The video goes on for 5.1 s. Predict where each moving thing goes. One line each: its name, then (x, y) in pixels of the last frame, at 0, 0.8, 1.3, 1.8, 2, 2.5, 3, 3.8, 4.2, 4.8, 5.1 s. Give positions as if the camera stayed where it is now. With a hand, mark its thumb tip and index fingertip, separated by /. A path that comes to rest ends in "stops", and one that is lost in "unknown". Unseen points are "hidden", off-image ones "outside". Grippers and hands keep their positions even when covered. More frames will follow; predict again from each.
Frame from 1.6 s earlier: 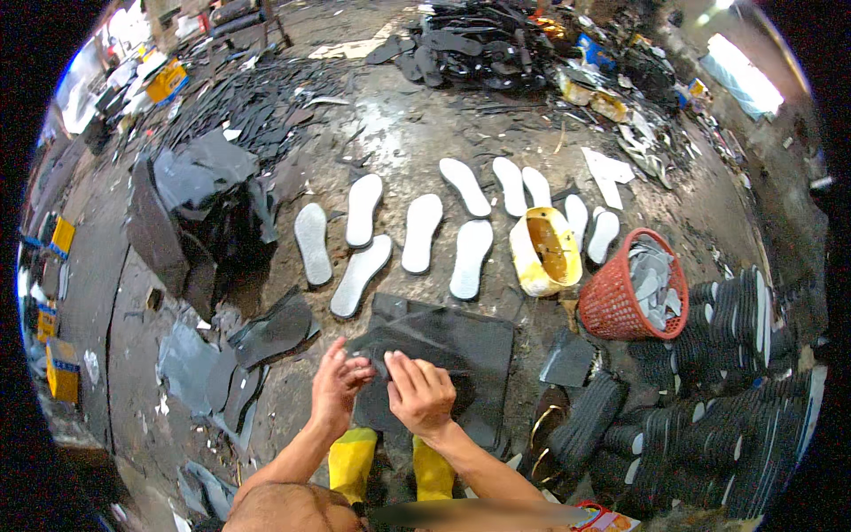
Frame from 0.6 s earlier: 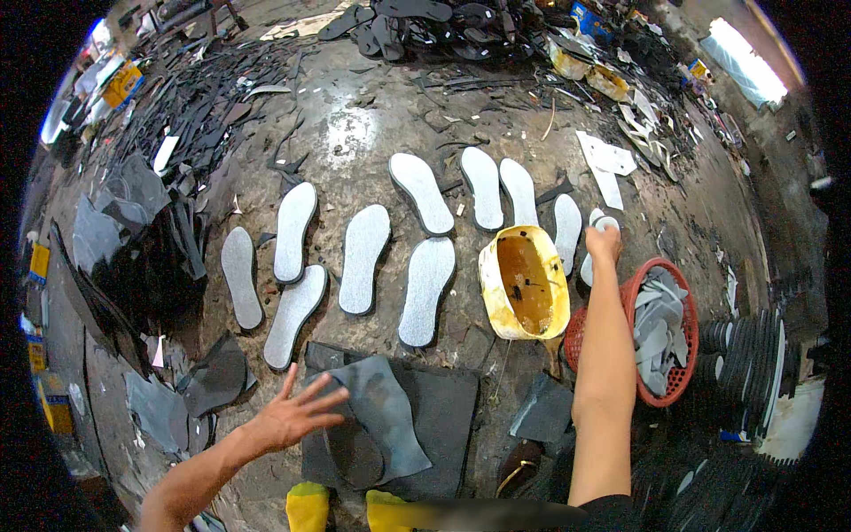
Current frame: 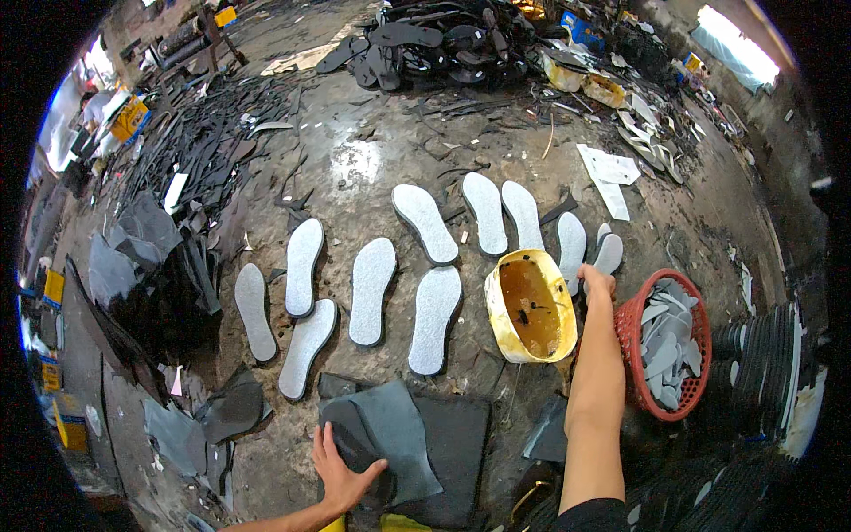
grey and black rubber sheet: (392, 439) (382, 476) (382, 470) outside outside outside outside outside outside (364, 510) (358, 510)
dark shoe sole: (356, 450) (394, 453) (386, 442) (355, 469) (355, 469) (355, 469) (355, 469) (355, 469) (355, 469) hidden hidden
black and white shoe sole: (608, 255) (598, 250) (631, 192) (463, 428) (408, 451) (390, 469) (396, 466) (402, 473) (398, 476) hidden hidden
left hand: (383, 468)/(329, 425) (388, 442)/(422, 425) (358, 478)/(355, 468) (351, 451)/(370, 422) (330, 467)/(337, 445) (325, 456)/(326, 448) (328, 457)/(327, 451) (371, 491)/(375, 476) (368, 490)/(378, 472) (338, 501)/(358, 466) (324, 495)/(355, 491)
right hand: (580, 274)/(596, 282) (605, 238)/(595, 241) (622, 240)/(612, 215) (418, 445)/(438, 418) (457, 461)/(462, 431) (444, 484)/(457, 464) (444, 476)/(458, 458) (440, 475)/(451, 462) (456, 475)/(480, 460) (421, 509)/(458, 465) (431, 513)/(468, 455)

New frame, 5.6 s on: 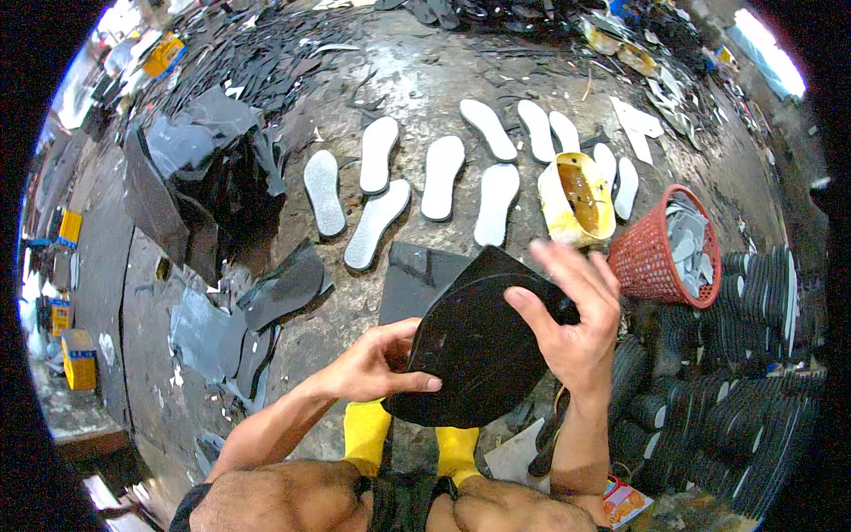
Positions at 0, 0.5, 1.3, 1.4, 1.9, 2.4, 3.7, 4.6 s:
grey and black rubber sheet: (481, 339) (462, 373) (436, 335) (432, 334) (436, 338) (436, 338) hidden hidden
stack of grey rubber sheets: (210, 450) (210, 450) (210, 450) (210, 450) (210, 450) (210, 450) (229, 473) (283, 404)
thin dark sole piece: hidden hidden hidden hidden hidden hidden (201, 461) (229, 500)
left hand: (437, 385)/(453, 331) (415, 404)/(430, 364) (406, 331)/(405, 294) (393, 321)/(399, 296) (388, 398)/(389, 384) (382, 371)/(377, 346) (236, 455)/(227, 467) (292, 443)/(274, 465)
right hand: (521, 298)/(551, 254) (507, 332)/(526, 316) (475, 322)/(537, 247) (466, 337)/(515, 268) (424, 298)/(428, 257) (467, 350)/(488, 319) (267, 34)/(277, 21) (492, 333)/(488, 318)

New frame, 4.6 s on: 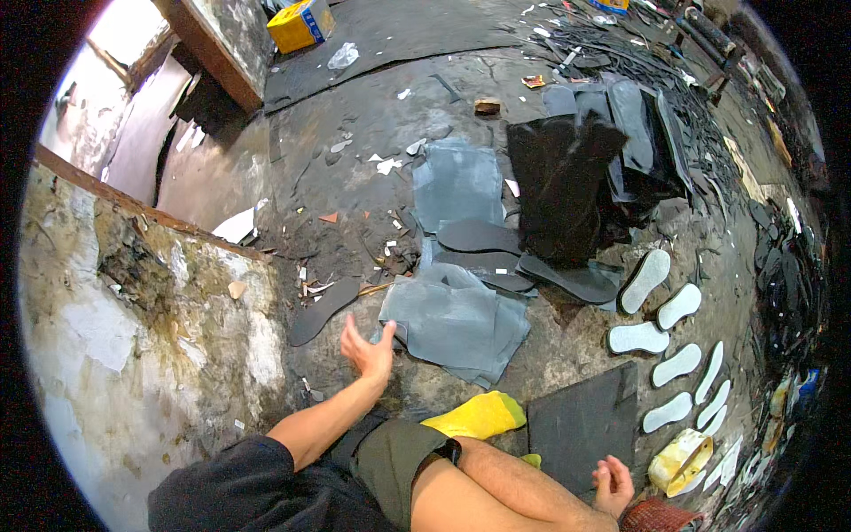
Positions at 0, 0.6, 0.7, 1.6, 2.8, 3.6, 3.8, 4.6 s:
bunch of blue-grey rubber sheets: (459, 189) (459, 189) (459, 189) (407, 172) (320, 247) stops
grey and black rubber sheet: hidden hidden hidden hidden (543, 315) (618, 424) (625, 425) (640, 440)
left hand: (395, 330)/(357, 317) (414, 236)/(396, 218) (428, 220)/(401, 202) (387, 159)/(385, 147) (418, 318)/(422, 317) (540, 370)/(548, 361) (571, 427)/(598, 415) (639, 344)/(649, 331)
right hand: (606, 468)/(611, 459) (596, 465)/(602, 452) (618, 478)/(624, 465) (457, 262)/(467, 208) (570, 334)/(577, 326) (618, 488)/(638, 478) (588, 443)/(613, 435) (683, 374)/(694, 374)

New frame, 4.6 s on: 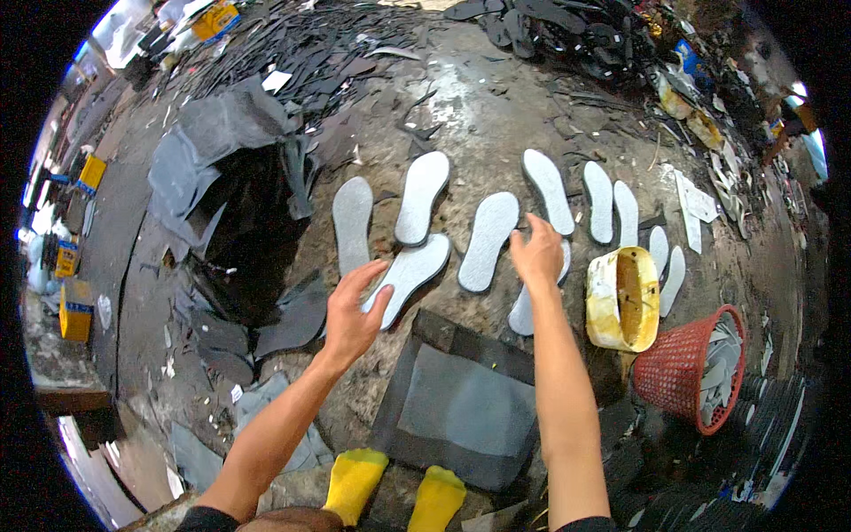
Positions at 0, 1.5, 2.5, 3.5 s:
black and white shoe sole: (548, 192) (490, 431) (461, 418) hidden
grey and black rubber sheet: (468, 403) (468, 403) (468, 403) (451, 434)
left hand: (391, 301)/(387, 278) (421, 424)/(436, 379) (405, 405)/(404, 391) (420, 400)/(441, 400)
right hand: (513, 234)/(529, 216) (591, 438)/(589, 405) (505, 430)/(518, 412) (470, 439)/(490, 411)

